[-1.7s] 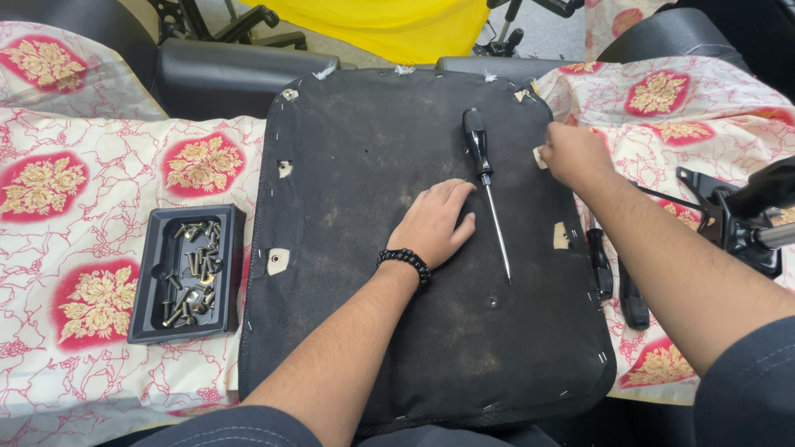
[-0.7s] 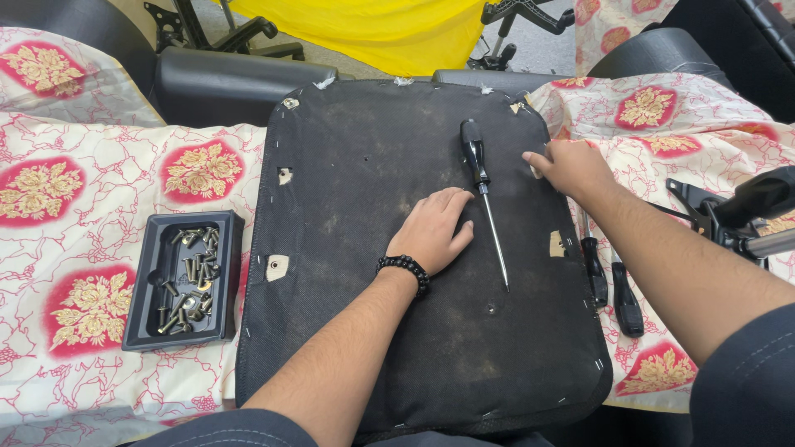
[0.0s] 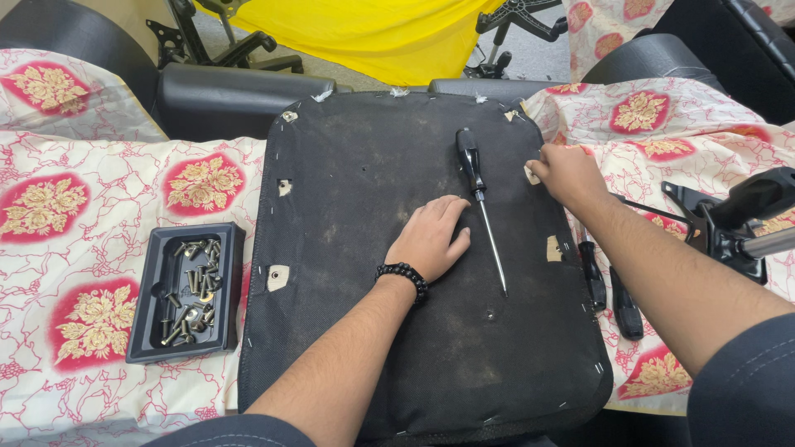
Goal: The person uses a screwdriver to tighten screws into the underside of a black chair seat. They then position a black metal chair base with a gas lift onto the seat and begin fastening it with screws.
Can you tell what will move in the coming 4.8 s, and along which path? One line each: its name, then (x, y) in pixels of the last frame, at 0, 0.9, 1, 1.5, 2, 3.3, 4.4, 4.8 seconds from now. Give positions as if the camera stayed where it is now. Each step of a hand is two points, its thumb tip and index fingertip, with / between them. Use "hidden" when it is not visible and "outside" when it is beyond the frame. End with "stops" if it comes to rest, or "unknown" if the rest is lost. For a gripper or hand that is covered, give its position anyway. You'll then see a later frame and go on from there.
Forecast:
large black-handled screwdriver: (479, 195) (479, 195) (479, 195) (479, 195) (479, 195) (521, 193) (411, 209) (404, 215)
small metal screw: hidden hidden (532, 150) (364, 235) hidden hidden hidden hidden
left hand: (467, 230)/(464, 204) (469, 233)/(467, 206) (468, 228)/(463, 202) (350, 239)/(347, 235) (159, 270)/(139, 263) (291, 228)/(265, 219) (219, 252)/(214, 237) (165, 274)/(154, 257)
right hand: (532, 165)/(548, 165) (541, 154)/(544, 149) (530, 151)/(532, 145) (374, 226)/(367, 221) (423, 205)/(415, 203) (525, 211)/(537, 216) (422, 232)/(431, 239) (413, 240)/(422, 241)

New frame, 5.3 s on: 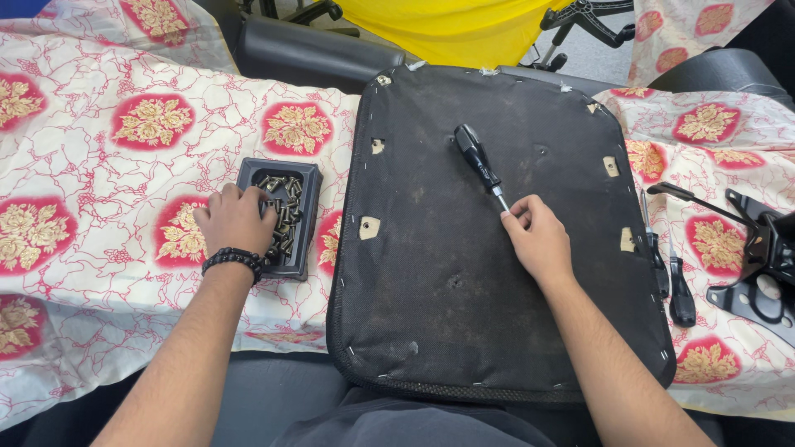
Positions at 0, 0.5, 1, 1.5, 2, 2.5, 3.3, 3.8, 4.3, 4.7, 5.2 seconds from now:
large black-handled screwdriver: (497, 190) (502, 193) (417, 204) (415, 200) (462, 195) stops
black metal chair base with gas lift: (770, 258) (770, 258) (770, 258) (770, 258) (770, 258) (770, 258) (793, 242) (793, 241) outside outside (781, 185)
left hand: (271, 211)/(261, 199) (270, 205)/(263, 188) (431, 172)/(389, 150) (423, 199)/(389, 143) (515, 177)/(490, 128) (747, 259)/(736, 199) (716, 320)/(688, 296) (692, 299)/(703, 296) (726, 300)/(694, 264) outside (692, 182)/(732, 134)
right hand: (506, 216)/(514, 218) (510, 217)/(513, 215) (419, 213)/(419, 210) (536, 225)/(518, 229) (722, 247)/(705, 247) (783, 249)/(783, 251) outside outside outside outside outside

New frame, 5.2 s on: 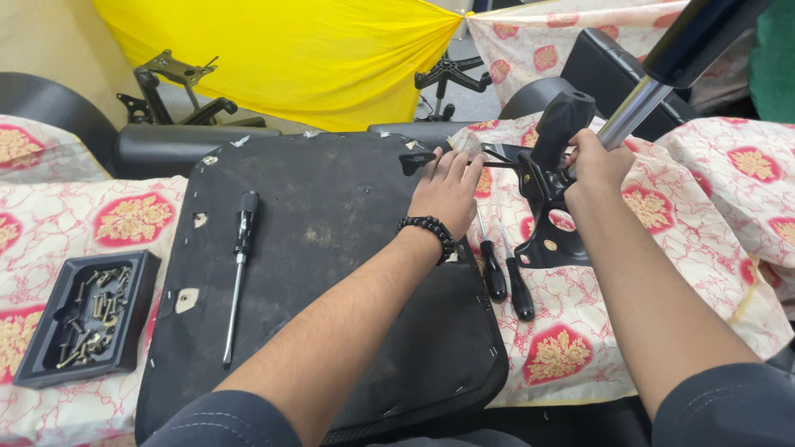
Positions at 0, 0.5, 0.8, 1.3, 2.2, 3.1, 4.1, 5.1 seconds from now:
black metal chair base with gas lift: (562, 186) (460, 185) (393, 191) (358, 204) (339, 213) (330, 216) (327, 233) (329, 237)
left hand: (469, 199)/(480, 152) (365, 208)/(370, 147) (284, 213)/(294, 161) (249, 233)/(255, 191) (251, 266)/(240, 267) (245, 262)/(240, 279) (260, 274)/(243, 272) (270, 308)/(266, 301)
right hand: (575, 136)/(585, 139) (473, 131)/(484, 130) (404, 144)/(416, 141) (363, 162)/(370, 165) (330, 175)/(341, 177) (321, 187)/(326, 186) (315, 208)/(322, 208) (398, 296)/(399, 288)

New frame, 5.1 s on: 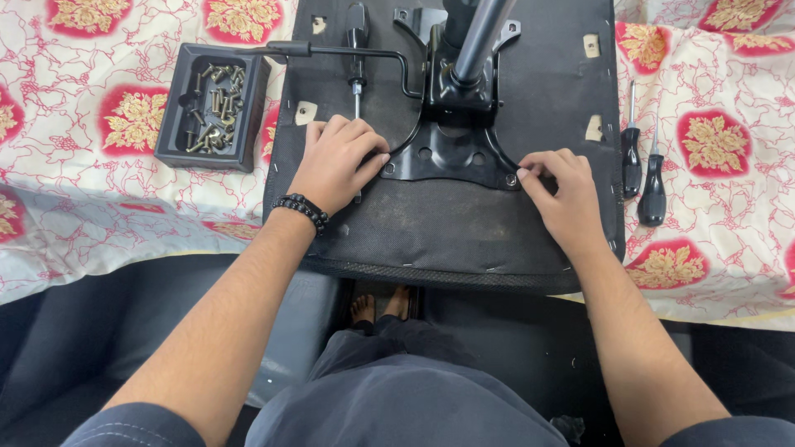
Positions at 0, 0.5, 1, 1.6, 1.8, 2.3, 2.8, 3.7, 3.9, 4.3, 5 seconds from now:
left hand: (385, 161)/(381, 153) (381, 160)/(384, 152) (386, 166)/(390, 151) (386, 165)/(389, 152) (386, 166)/(388, 153) (386, 165)/(389, 153) (385, 167)/(384, 157) (377, 158)/(383, 151) (349, 142)/(356, 136) (191, 135)/(182, 121) (214, 135)/(217, 133)
right hand: (521, 178)/(525, 169) (516, 173)/(517, 167) (519, 170)/(522, 167) (528, 169)/(524, 161) (528, 171)/(524, 162) (528, 174)/(524, 165) (519, 169)/(522, 169) (526, 165)/(524, 163) (541, 158)/(537, 154) (527, 164)/(524, 159) (473, 168)/(471, 163)

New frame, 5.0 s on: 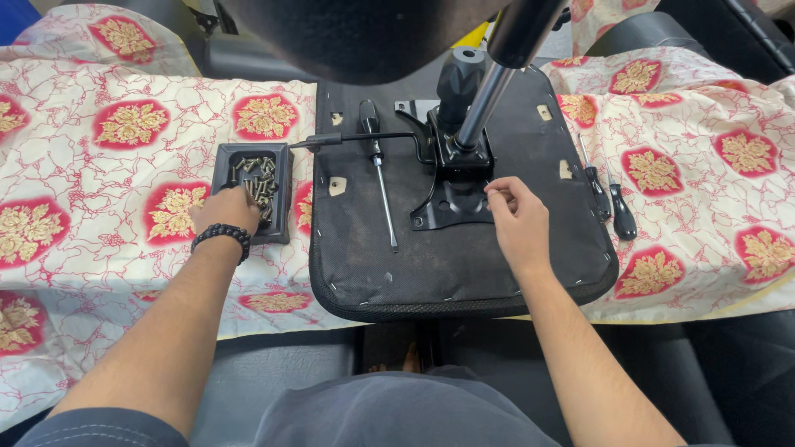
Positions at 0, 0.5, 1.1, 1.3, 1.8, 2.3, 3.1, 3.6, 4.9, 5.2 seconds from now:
large black-handled screwdriver: (378, 160) (373, 163) (420, 218) (450, 235) (490, 176) (527, 172) (622, 169) (624, 163) (568, 143) (580, 140)
brass-colored screw: hidden hidden (388, 204) (409, 212) (415, 202) (427, 212) (518, 199) (520, 208) (522, 208) (523, 201)
left hand: (250, 207)/(250, 206) (237, 212)/(242, 197) (391, 211)/(390, 196) (413, 218)/(407, 206) (419, 208)/(413, 192) (426, 217)/(425, 209) (519, 204)/(521, 194) (514, 209)/(524, 190) (523, 211)/(519, 200) (532, 211)/(525, 197)
right hand: (491, 193)/(487, 191) (365, 220)/(390, 209) (439, 265)/(435, 265) (468, 293)/(467, 294) (468, 236)/(468, 232) (477, 203)/(475, 200) (560, 189)/(564, 185) (566, 187)/(567, 183) (547, 185)/(544, 179) (548, 183)/(550, 178)

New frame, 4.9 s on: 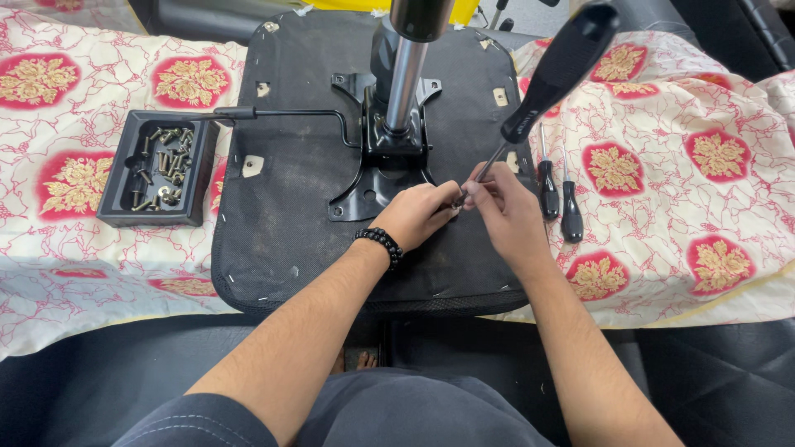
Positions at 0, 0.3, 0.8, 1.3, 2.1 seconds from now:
large black-handled screwdriver: (509, 140) (522, 138) (516, 143) (542, 135) (545, 132)
right hand: (472, 186)/(471, 179) (473, 184)/(477, 179) (464, 176)/(475, 183) (482, 171)/(489, 169) (481, 171)/(483, 168)

